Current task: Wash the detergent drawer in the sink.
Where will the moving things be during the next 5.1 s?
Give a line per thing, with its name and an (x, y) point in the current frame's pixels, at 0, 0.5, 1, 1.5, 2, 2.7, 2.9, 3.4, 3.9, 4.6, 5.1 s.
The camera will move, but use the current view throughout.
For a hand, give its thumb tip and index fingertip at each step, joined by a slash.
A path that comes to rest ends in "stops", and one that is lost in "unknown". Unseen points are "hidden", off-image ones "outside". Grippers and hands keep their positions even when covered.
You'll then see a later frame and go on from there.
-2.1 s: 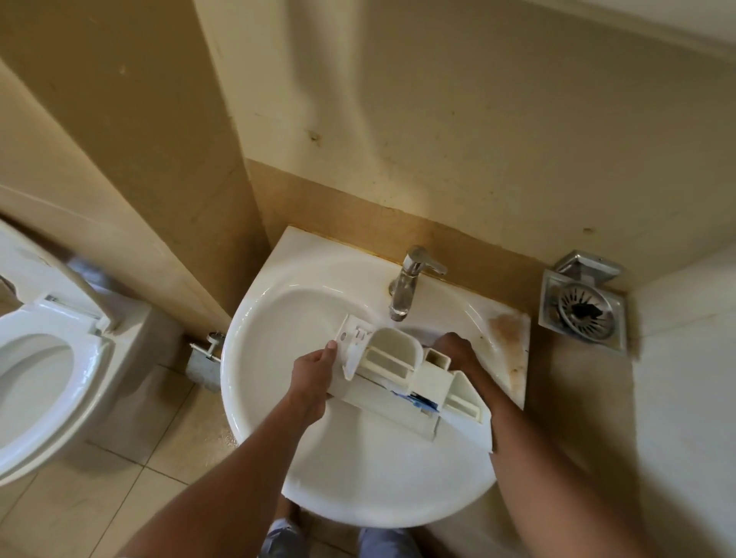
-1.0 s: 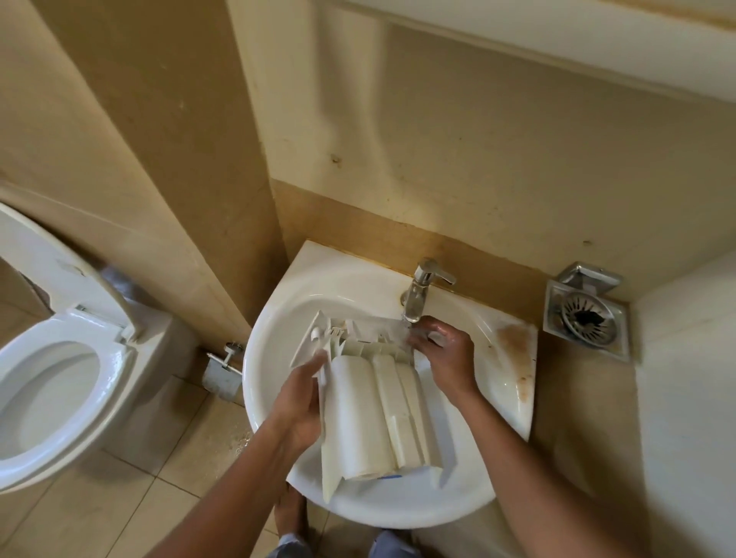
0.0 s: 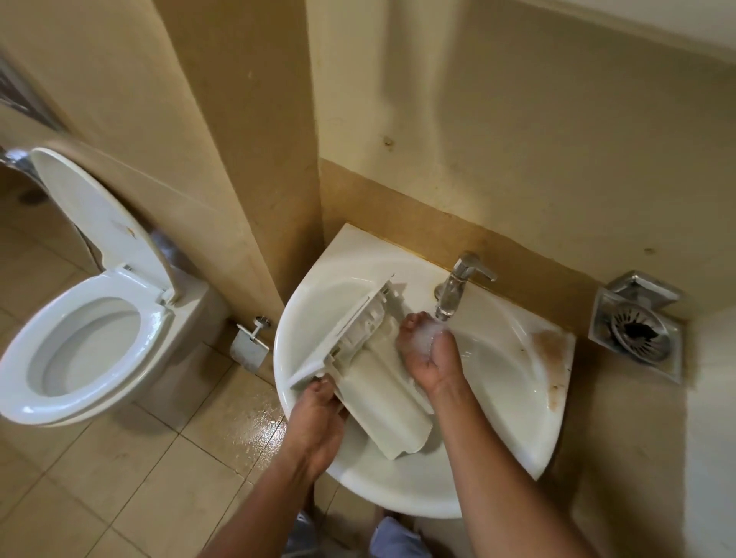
white detergent drawer with blue insert: (368, 374) (376, 367) (376, 367) (376, 367) (376, 367) (396, 374) (423, 380) (425, 377) (441, 372) (411, 382) (428, 367)
left hand: (340, 387)/(345, 368) (413, 391)/(428, 398) (418, 329)/(422, 319) (393, 393)/(398, 388) (423, 337)/(441, 332) (378, 318)/(370, 308) (384, 326)/(384, 327) (371, 347)/(385, 346) (400, 365)/(397, 337) (343, 329)/(343, 350) (370, 301)/(369, 338)
right hand: (410, 316)/(417, 312) (442, 343)/(433, 339) (434, 329)/(422, 322) (396, 379)/(380, 381) (439, 331)/(428, 326) (440, 359)/(435, 368) (476, 355)/(475, 363) (474, 360)/(471, 365) (485, 352)/(484, 344) (448, 354)/(445, 348) (475, 353)/(462, 386)

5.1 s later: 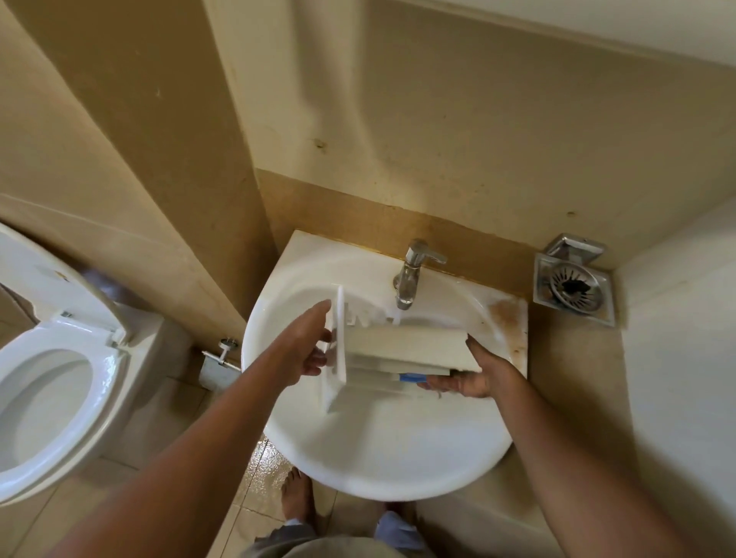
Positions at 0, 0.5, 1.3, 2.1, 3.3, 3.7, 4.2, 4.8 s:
white detergent drawer with blue insert: (397, 357) (417, 360) (438, 366) (436, 366) (367, 361) (385, 371) (356, 374) (364, 355)
left hand: (330, 304)/(336, 340) (358, 290)/(362, 317) (362, 297)/(393, 339) (400, 320)/(401, 332) (281, 331)/(298, 385) (353, 342)/(350, 347) (319, 376)/(322, 369) (349, 389)/(343, 366)
right hand: (440, 335)/(432, 368) (458, 349)/(444, 380) (496, 323)/(482, 361) (472, 362)/(487, 385) (407, 330)/(404, 331) (409, 329)/(410, 322) (399, 373)/(394, 369) (399, 318)/(400, 312)

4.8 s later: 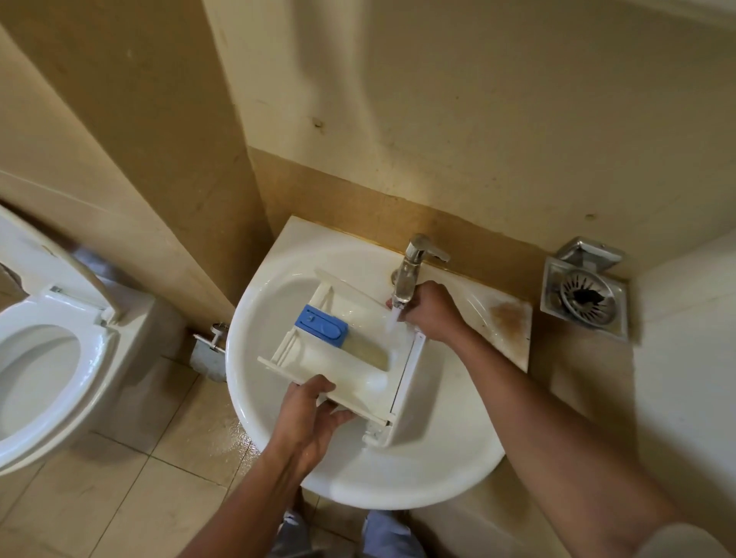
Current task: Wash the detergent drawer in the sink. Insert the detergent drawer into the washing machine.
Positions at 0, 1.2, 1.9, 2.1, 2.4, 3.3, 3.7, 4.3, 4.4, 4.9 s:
white detergent drawer with blue insert: (354, 354) (351, 352) (352, 352) (353, 354) (350, 353) (418, 376) (422, 391) (458, 394) (465, 394) (455, 417)
left hand: (337, 390)/(331, 364) (340, 378)/(321, 363) (337, 378)/(317, 362) (337, 380)/(319, 363) (330, 389)/(334, 364) (358, 412)/(363, 417) (365, 354)/(378, 373) (440, 245)/(435, 216) (455, 267)/(452, 249) (412, 280)/(402, 290)
right hand: (395, 317)/(397, 310) (390, 298)/(389, 291) (386, 309)/(379, 306) (373, 304)/(372, 306) (414, 337)/(421, 315) (383, 355)/(485, 308) (383, 368)/(487, 304) (429, 361)/(538, 313) (435, 361)/(550, 317) (425, 374)/(564, 345)

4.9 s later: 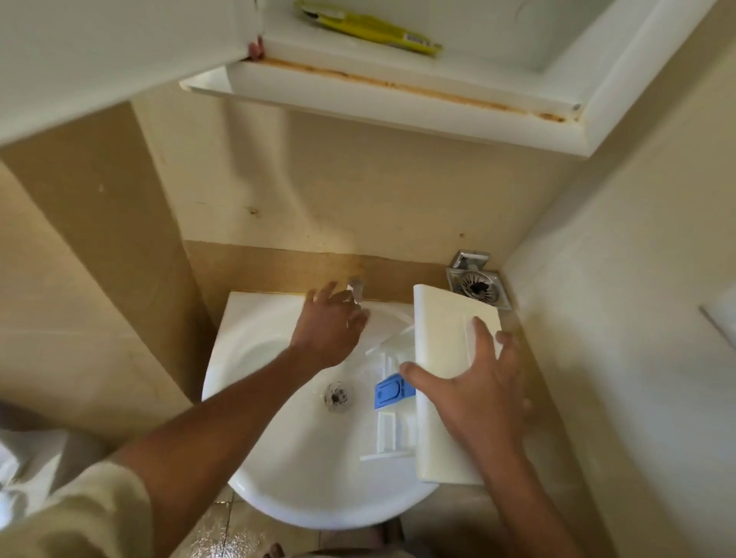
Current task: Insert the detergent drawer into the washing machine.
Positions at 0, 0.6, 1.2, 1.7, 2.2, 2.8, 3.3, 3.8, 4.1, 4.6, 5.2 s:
white detergent drawer with blue insert: (431, 389) (398, 441) (416, 474) outside (567, 484) (557, 502) outside outside (434, 540) outside outside
left hand: (363, 311)/(355, 322) (369, 475)/(378, 468) (342, 424)/(361, 474) (300, 526)/(296, 544) (343, 296)/(364, 352) (349, 394)/(380, 536) (326, 509)/(320, 530) (313, 522)/(312, 546) (324, 458)/(332, 505) (302, 538)/outside (386, 522)/(376, 383)
right hand: (403, 365)/(477, 316) (387, 428)/(480, 400) (531, 384)/(456, 398) (423, 493)/(414, 537) unknown

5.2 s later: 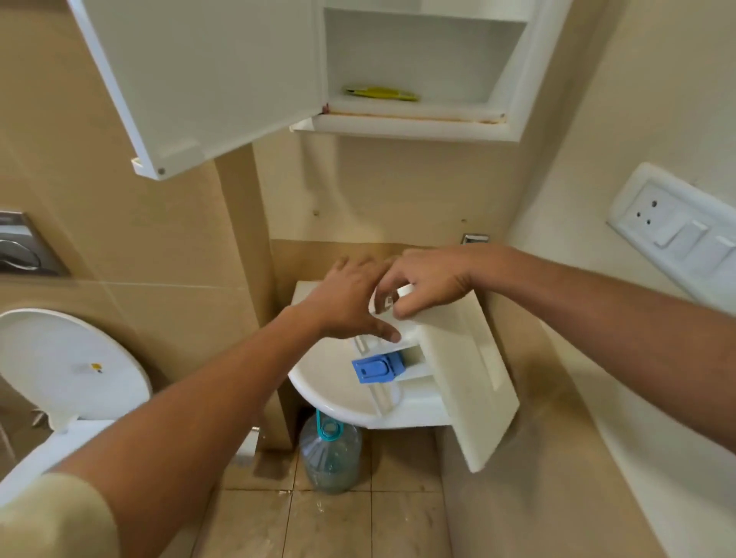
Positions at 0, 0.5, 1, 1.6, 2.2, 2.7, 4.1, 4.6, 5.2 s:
white detergent drawer with blue insert: (428, 368) (391, 345) (425, 257) (410, 302) (399, 348) (392, 395) (301, 419) outside outside
left hand: (401, 331)/(393, 267) (359, 304)/(351, 326) (365, 253)/(366, 272) (356, 299)/(364, 309) (353, 340)/(356, 346) (347, 388)/(348, 394) (291, 356)/(274, 357) outside/(81, 544) unknown
right hand: (392, 313)/(379, 314) (439, 213)/(442, 199) (473, 243)/(470, 238) (455, 290)/(453, 288) (441, 339)/(440, 339) (433, 393)/(432, 397) (331, 336)/(335, 308) (134, 555)/(168, 555) outside

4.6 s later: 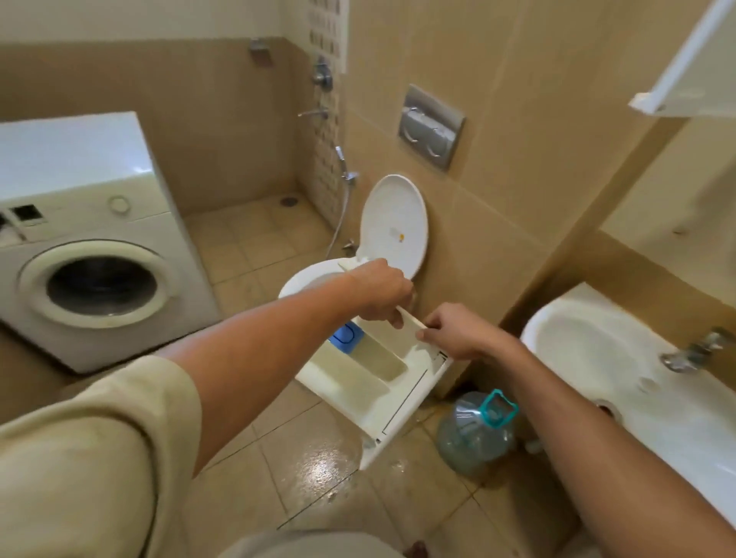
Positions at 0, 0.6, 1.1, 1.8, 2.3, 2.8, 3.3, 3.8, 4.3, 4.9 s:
white detergent drawer with blue insert: (374, 362) (163, 364) (64, 323) outside outside outside outside outside outside outside
left hand: (403, 324)/(398, 306) (91, 369)/(127, 377) (12, 349)/(34, 351) outside outside outside outside outside outside outside
right hand: (419, 334)/(434, 351) (219, 380)/(222, 394) (100, 303)/(120, 313) (11, 243)/(7, 249) outside outside/(0, 237) outside/(6, 236) outside/(3, 236) outside/(11, 235) (13, 268)/(23, 268)

